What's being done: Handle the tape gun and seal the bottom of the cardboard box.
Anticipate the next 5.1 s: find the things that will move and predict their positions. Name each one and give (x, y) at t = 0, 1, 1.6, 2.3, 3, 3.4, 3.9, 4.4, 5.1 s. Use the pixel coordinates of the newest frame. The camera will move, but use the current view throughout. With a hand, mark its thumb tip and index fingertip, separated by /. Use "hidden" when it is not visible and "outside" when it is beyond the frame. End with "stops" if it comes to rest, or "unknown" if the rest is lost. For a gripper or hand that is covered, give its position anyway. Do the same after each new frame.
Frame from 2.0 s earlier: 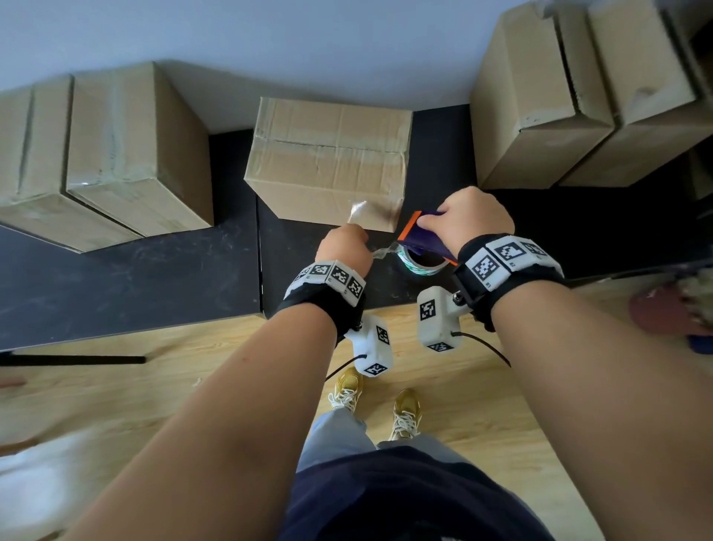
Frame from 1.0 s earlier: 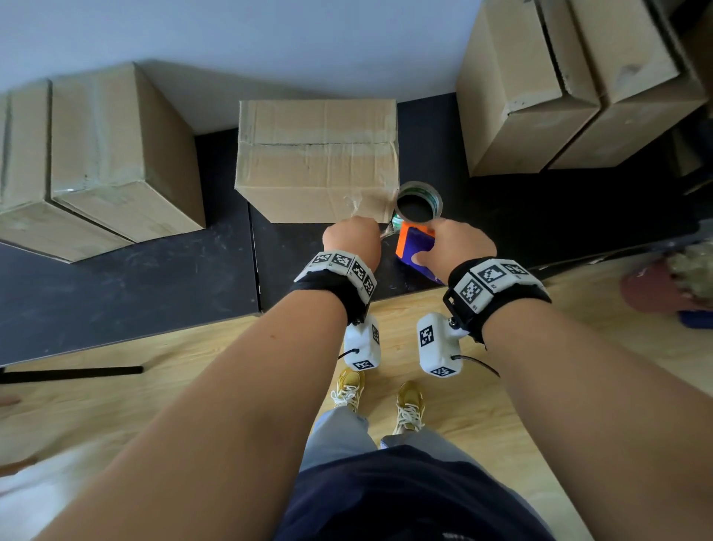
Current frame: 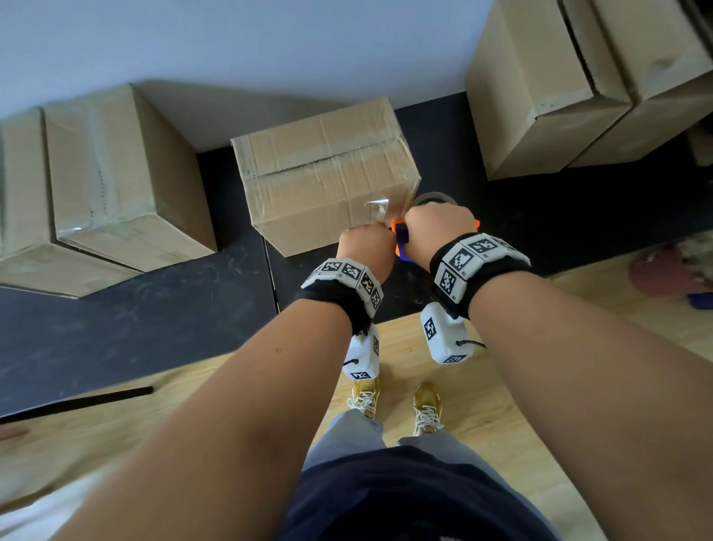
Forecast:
small taped cardboard box: (325, 175) (326, 177) (327, 181) (327, 181) (328, 194) (331, 185) (337, 186) stops
purple and orange tape gun: (426, 229) (443, 230) (453, 233) stops
strip of clear tape: (379, 214) (380, 216) (383, 218) (409, 209) (422, 190) (460, 135) (470, 133) (402, 106) (412, 139)
left hand: (381, 240)/(387, 240) (382, 248)/(382, 259) (386, 238)/(392, 242) (404, 221)/(419, 180) (364, 217)/(369, 191) (364, 203)/(369, 179) (441, 105)/(443, 147) (374, 107)/(375, 100) (392, 126)/(392, 124)
right hand: (412, 233)/(418, 240) (434, 233)/(445, 232) (396, 237)/(393, 237) (450, 208)/(446, 203) (477, 162)/(479, 169) (536, 134)/(534, 140) (534, 127)/(522, 139) (472, 157)/(481, 178) (453, 181)/(438, 199)

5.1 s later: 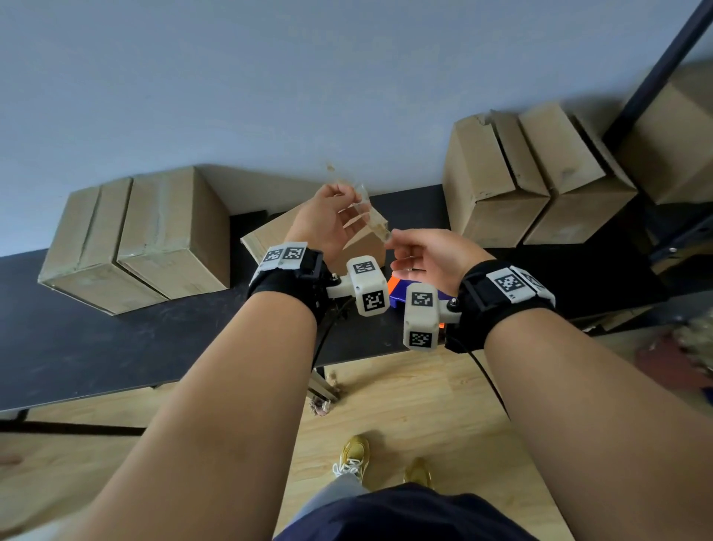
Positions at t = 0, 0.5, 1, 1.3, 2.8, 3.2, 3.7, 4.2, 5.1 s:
strip of clear tape: (363, 206) (361, 208) (343, 212) (359, 214) (370, 233) (378, 240) (384, 231) (386, 232) (364, 237)
left hand: (353, 198)/(349, 196) (345, 193)/(341, 199) (333, 202)/(328, 203) (343, 191)/(338, 199) (354, 208)/(347, 214) (372, 234)/(360, 208) (382, 248)/(379, 216) (384, 244)/(380, 215) (349, 209)/(344, 210)
right hand: (390, 235)/(383, 248) (398, 232)/(393, 241) (392, 239)/(388, 253) (410, 232)/(407, 237) (394, 229)/(392, 238) (394, 236)/(398, 225) (385, 245)/(385, 245) (397, 241)/(394, 243) (400, 262)/(398, 268)

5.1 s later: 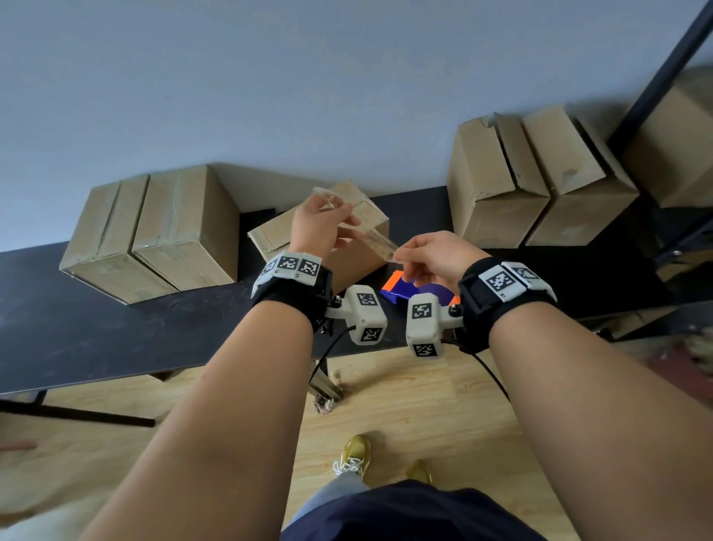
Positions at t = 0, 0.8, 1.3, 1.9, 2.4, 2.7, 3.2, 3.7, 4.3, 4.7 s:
strip of clear tape: (363, 231) (387, 249) (386, 243) (400, 245) (393, 229) (391, 224) (375, 195) (368, 195) stops
left hand: (349, 204)/(345, 205) (387, 237)/(386, 221) (384, 233)/(385, 223) (383, 228)/(381, 227) (379, 203)/(371, 225) (374, 186)/(375, 195) (355, 169)/(357, 163) (355, 172)/(357, 165) (356, 175)/(359, 169) (347, 173)/(346, 179)
right hand: (397, 256)/(395, 262) (388, 236)/(383, 240) (391, 236)/(388, 242) (400, 229)/(399, 232) (413, 236)/(410, 233) (406, 231)/(410, 252) (395, 210)/(399, 214) (385, 206)/(386, 212) (384, 208)/(388, 217) (388, 210)/(391, 219)

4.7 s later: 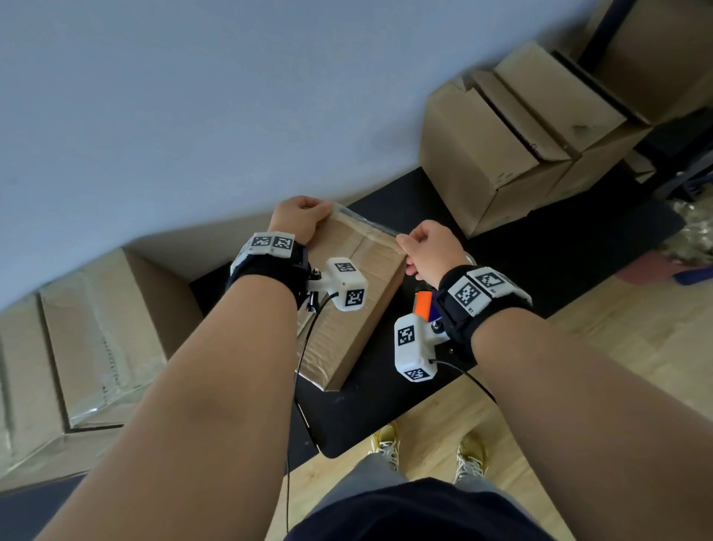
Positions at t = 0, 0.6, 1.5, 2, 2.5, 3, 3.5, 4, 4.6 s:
small taped cardboard box: (344, 293) (344, 293) (339, 300) (337, 300) (346, 306) (346, 307) (346, 312) (349, 311) (333, 309)
strip of clear tape: (368, 223) (369, 227) (380, 235) (375, 232) (374, 230) (377, 238) (375, 240) (377, 240) (338, 229)
left hand: (329, 201)/(326, 206) (331, 204)/(335, 207) (375, 237)/(322, 206) (375, 234)/(324, 205) (346, 229)/(349, 201) (364, 230)/(365, 229) (368, 233)/(380, 227) (375, 232)/(380, 236) (301, 254)/(288, 227)
right hand: (399, 233)/(406, 243) (395, 234)/(405, 245) (414, 262)/(411, 272) (404, 257)/(416, 264) (400, 246)/(398, 243) (386, 248)/(387, 247) (390, 250)/(391, 252) (391, 248)/(387, 249) (374, 244)/(375, 231)

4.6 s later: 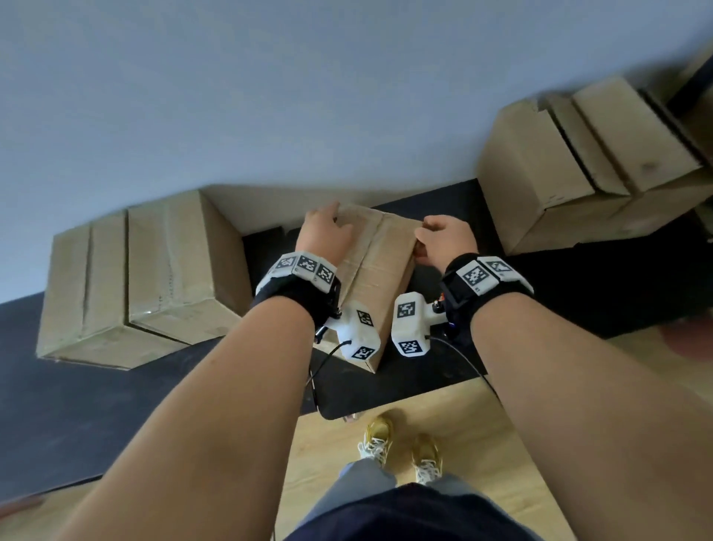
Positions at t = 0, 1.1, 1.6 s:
small taped cardboard box: (363, 279) (244, 250) (226, 248)
left hand: (347, 227)/(341, 201) (176, 267)/(144, 244) (152, 276)/(114, 268)
right hand: (414, 233)/(418, 224) (273, 254)/(278, 232) (259, 251)/(268, 234)

